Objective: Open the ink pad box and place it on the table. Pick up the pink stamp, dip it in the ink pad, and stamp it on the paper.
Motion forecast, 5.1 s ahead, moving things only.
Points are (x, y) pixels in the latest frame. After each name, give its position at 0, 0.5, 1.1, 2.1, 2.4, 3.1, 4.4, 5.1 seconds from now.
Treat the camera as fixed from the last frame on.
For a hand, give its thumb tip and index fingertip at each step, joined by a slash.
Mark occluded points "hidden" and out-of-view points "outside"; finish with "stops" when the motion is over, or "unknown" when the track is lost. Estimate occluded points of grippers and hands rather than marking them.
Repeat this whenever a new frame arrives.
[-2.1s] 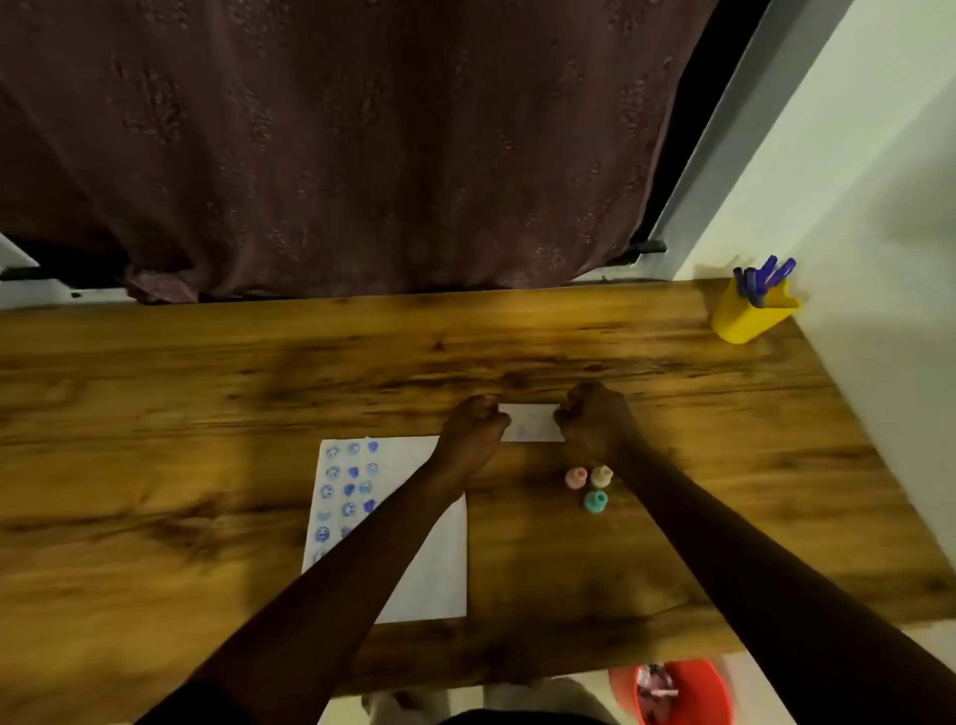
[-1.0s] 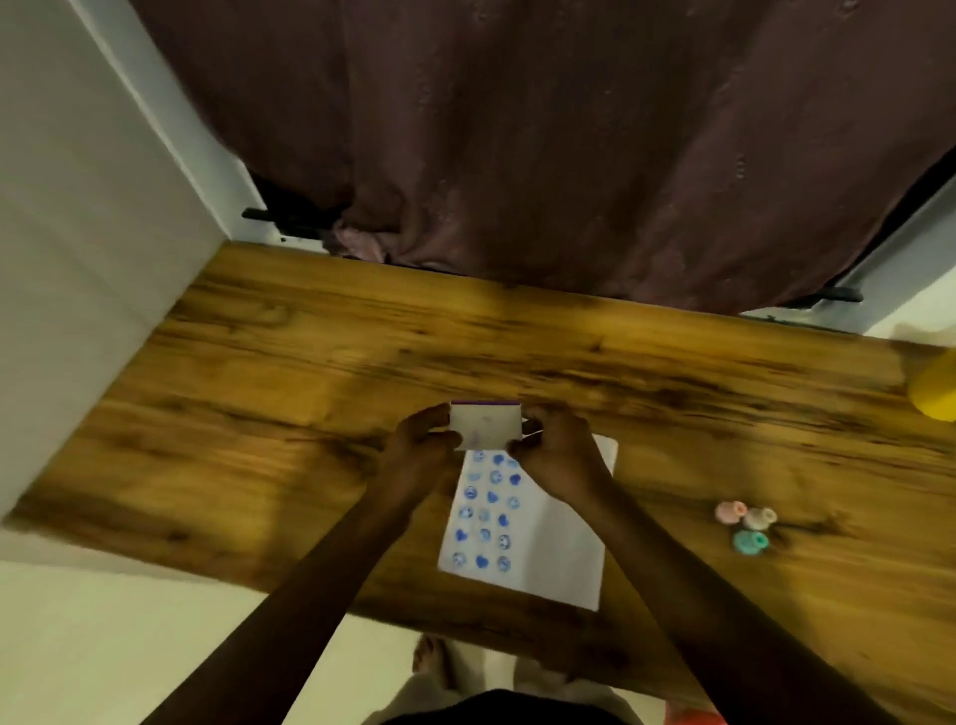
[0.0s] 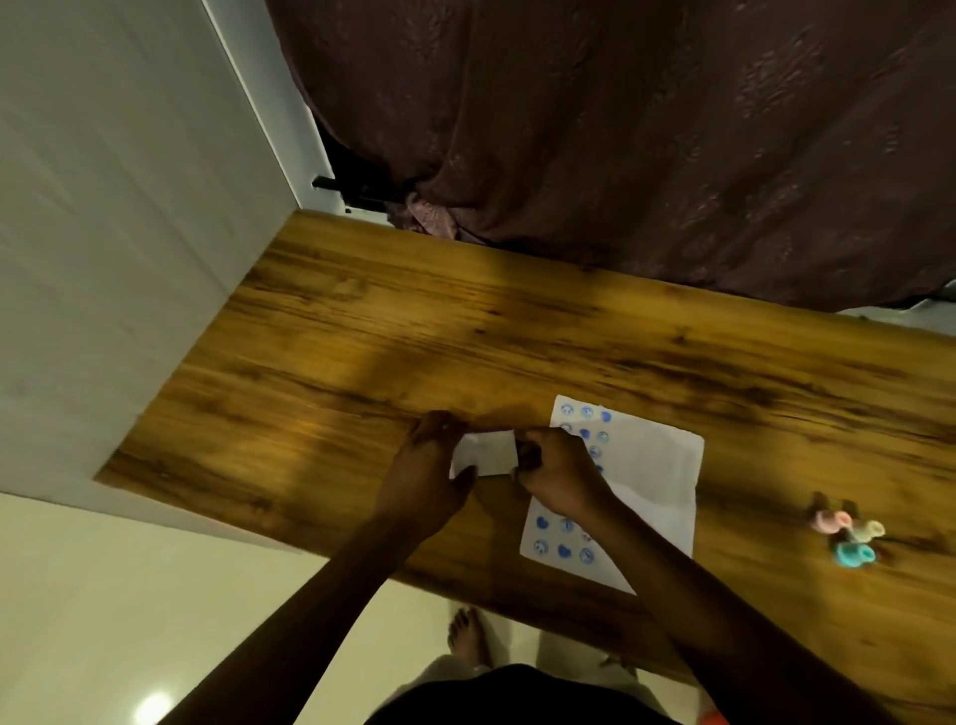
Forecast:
ink pad box with white lid: (484, 454) (490, 450) (490, 451) (484, 434) (483, 435) (477, 425) stops
pink stamp: (831, 522) (831, 522) (831, 522) (831, 522) (831, 522) (831, 522) (748, 466) (629, 439)
left hand: (474, 468)/(464, 422) (478, 471)/(480, 429) (476, 443)/(479, 427) (472, 412)/(482, 375) (471, 415)/(480, 380) (581, 422)/(585, 401) (744, 479)/(747, 446) (571, 430)/(574, 415)
right hand: (513, 469)/(512, 439) (516, 469)/(515, 444) (516, 457)/(520, 442) (519, 462)/(518, 450) (517, 459)/(519, 448) (615, 459)/(613, 439) (789, 463)/(781, 467) (633, 448)/(636, 428)

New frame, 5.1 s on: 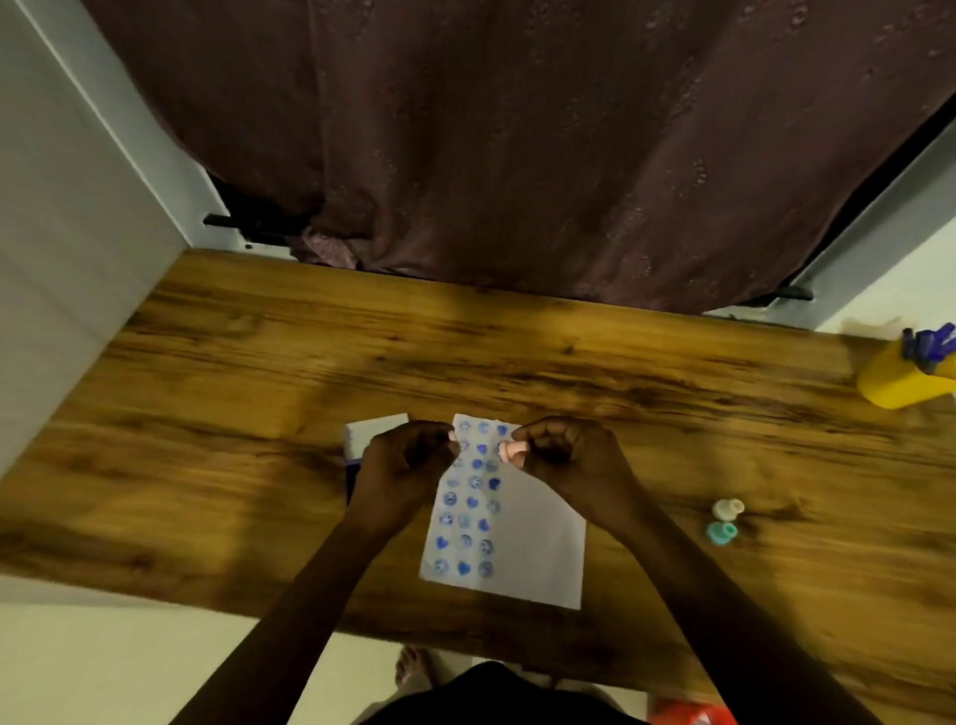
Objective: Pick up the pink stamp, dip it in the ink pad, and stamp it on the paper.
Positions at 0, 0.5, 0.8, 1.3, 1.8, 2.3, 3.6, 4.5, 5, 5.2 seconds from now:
pink stamp: (512, 450) (380, 468) (377, 476) (377, 474) (500, 430) (524, 433) (545, 419) (592, 491) (648, 546) (694, 583)
small pink stamp cap: (451, 437) (318, 453) (310, 456) (336, 454) (380, 476) (411, 492) (451, 463) (577, 486) hidden hidden
left hand: (452, 448)/(455, 432) (322, 460)/(325, 447) (312, 458)/(317, 449) (332, 463)/(340, 447) (388, 484)/(384, 458) (413, 499)/(411, 481) (453, 472)/(454, 456) (574, 496)/(586, 476) (614, 541)/(628, 515) (615, 536)/(626, 522)
right hand: (508, 458)/(512, 439) (376, 462)/(378, 464) (373, 470)/(373, 468) (377, 472)/(375, 460) (499, 434)/(499, 424) (528, 435)/(524, 429) (539, 422)/(549, 410) (596, 501)/(597, 477) (650, 550)/(656, 535) (694, 577)/(700, 581)

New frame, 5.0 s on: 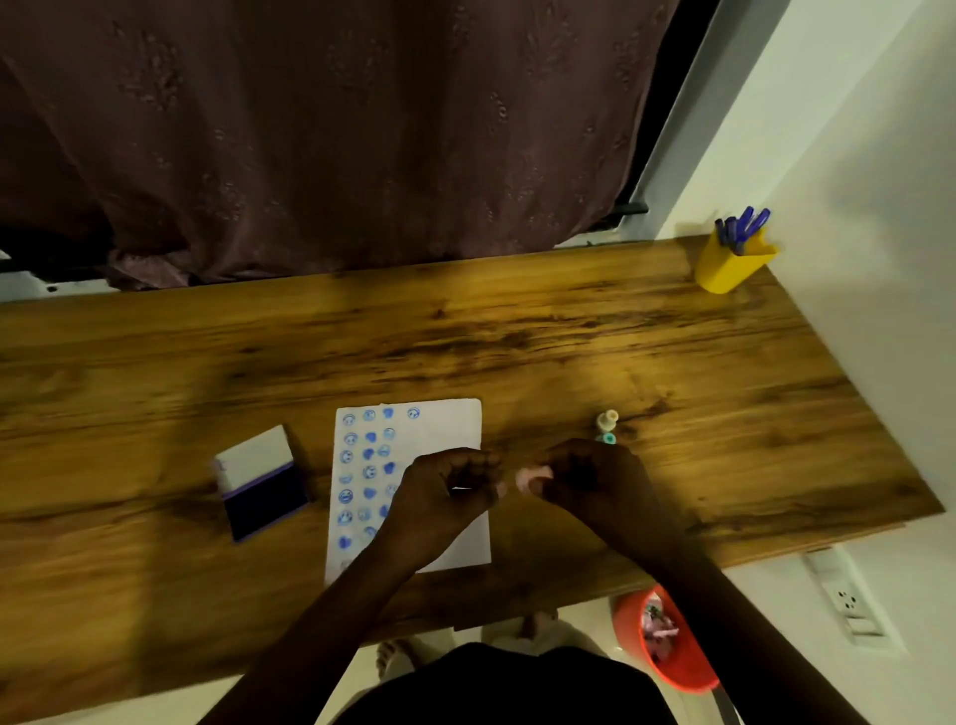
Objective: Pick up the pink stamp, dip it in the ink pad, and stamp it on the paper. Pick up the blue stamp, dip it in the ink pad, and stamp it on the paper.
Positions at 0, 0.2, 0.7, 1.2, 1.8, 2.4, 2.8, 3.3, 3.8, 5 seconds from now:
pink stamp: (532, 478) (583, 496) (582, 517) stops
turquoise blue stamp: (606, 439) (606, 439) (606, 439) (606, 439) (560, 438) (454, 455) (356, 460) (263, 495) (267, 496) (434, 407)
small turquoise stamp cap: hidden hidden hidden hidden hidden (435, 456) (286, 466) (178, 508) (190, 508) (275, 498)
left hand: (502, 484)/(506, 457) (506, 479)/(510, 463) (527, 483)/(531, 473) (526, 480)/(532, 468) (515, 466)/(517, 440) (436, 463)/(437, 439) (290, 479)/(289, 465) (184, 521)/(184, 506) (193, 522)/(194, 503) (281, 509)/(265, 484)
right hand: (532, 482)/(537, 466) (581, 492)/(586, 494) (585, 523)/(577, 502) (616, 454)/(613, 427) (563, 437)/(568, 427) (457, 467)/(454, 442) (351, 468)/(349, 444) (260, 497)/(247, 480) (268, 504)/(253, 483) (436, 409)/(433, 405)

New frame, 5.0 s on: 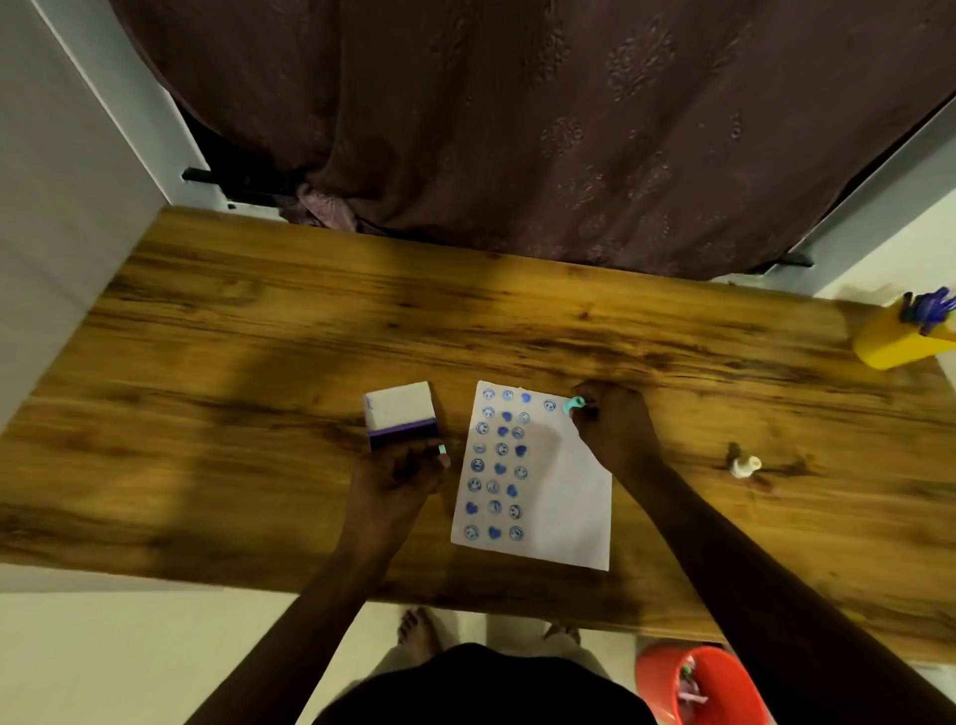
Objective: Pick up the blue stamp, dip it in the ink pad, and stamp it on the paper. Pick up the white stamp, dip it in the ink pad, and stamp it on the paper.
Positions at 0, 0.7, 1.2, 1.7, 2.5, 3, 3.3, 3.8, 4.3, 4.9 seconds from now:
turquoise blue stamp: (574, 405) (567, 403) (600, 384) (637, 475) (712, 506) (762, 520) (738, 536) (727, 532) stops
white stamp: (745, 466) (745, 466) (745, 466) (745, 466) (745, 466) (745, 466) (745, 466) (745, 466) (745, 463) (674, 459)
small turquoise stamp cap: (442, 448) (441, 449) (471, 445) (595, 469) (703, 502) hidden hidden hidden hidden hidden
left hand: (444, 461)/(437, 434) (446, 460)/(437, 437) (473, 459)/(473, 439) (590, 480)/(599, 458) (698, 511)/(709, 487) (719, 519)/(724, 496) (706, 514)/(720, 498) (701, 517)/(706, 499) (692, 509)/(694, 492) (669, 490)/(665, 455)
right hand: (578, 407)/(574, 403) (569, 404)/(569, 405) (599, 390)/(606, 376) (644, 484)/(642, 456) (733, 513)/(724, 497) (769, 528)/(771, 509) (755, 546)/(740, 515) (746, 548)/(725, 506) (739, 464)/(744, 436) (685, 456)/(682, 448)

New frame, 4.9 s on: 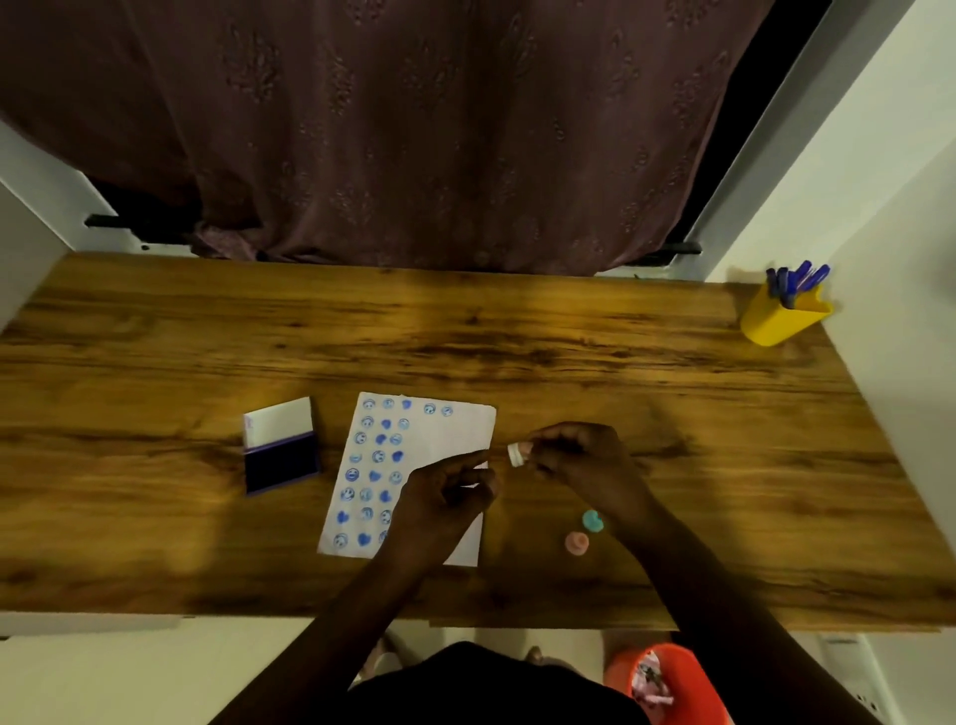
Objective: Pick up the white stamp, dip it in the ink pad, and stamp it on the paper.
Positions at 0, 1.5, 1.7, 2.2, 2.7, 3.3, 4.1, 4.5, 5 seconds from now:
white stamp: (520, 451) (275, 452) (277, 456) (276, 458) (328, 415) (461, 411) (462, 405) (463, 427) (503, 498)
small white stamp cap: hidden (204, 470) (198, 469) (215, 460) (260, 457) (293, 462) (301, 454) (398, 466) (489, 496)
left hand: (500, 482)/(496, 447) (205, 480)/(215, 469) (199, 479)/(207, 468) (216, 474)/(223, 462) (258, 472)/(260, 446) (293, 474)/(290, 455) (308, 464)/(304, 447) (397, 483)/(399, 459) (482, 510)/(491, 483)
right hand: (524, 447)/(526, 440) (282, 452)/(266, 441) (282, 453)/(267, 442) (282, 458)/(267, 445) (331, 420)/(328, 404) (459, 409)/(462, 411) (459, 406)/(466, 401) (463, 437)/(465, 414) (506, 513)/(505, 488)

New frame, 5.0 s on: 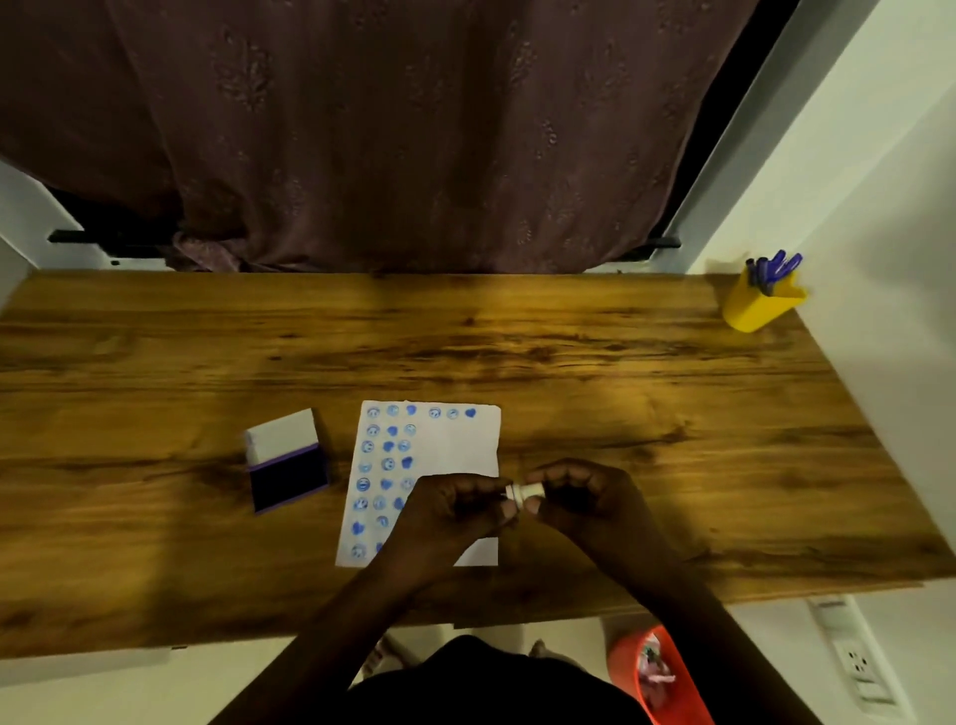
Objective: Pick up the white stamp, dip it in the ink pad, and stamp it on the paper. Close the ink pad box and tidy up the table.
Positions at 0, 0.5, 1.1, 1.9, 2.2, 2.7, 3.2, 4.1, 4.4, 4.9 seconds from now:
ink pad box with white lid: (285, 459) (285, 459) (285, 459) (285, 459) (285, 459) (285, 459) (287, 457) (281, 464) (283, 480) (286, 479)
white stamp: (524, 492) (556, 504) (647, 513) (624, 537) stops
left hand: (504, 505)/(510, 479) (552, 512)/(551, 492) (585, 515)/(581, 487) (534, 508)/(539, 485) (466, 487)/(471, 467) (287, 479)/(276, 464) (228, 473)/(241, 466) (230, 480)/(244, 466) (219, 478)/(236, 490) (253, 491)/(243, 498)
right hand: (530, 506)/(527, 482) (567, 491)/(569, 515) (645, 521)/(653, 509) (629, 545)/(629, 505) (550, 471)/(545, 455) (380, 434)/(375, 426) (316, 424)/(317, 426) (318, 437)/(309, 434) (302, 432)/(318, 452) (317, 470)/(319, 448)

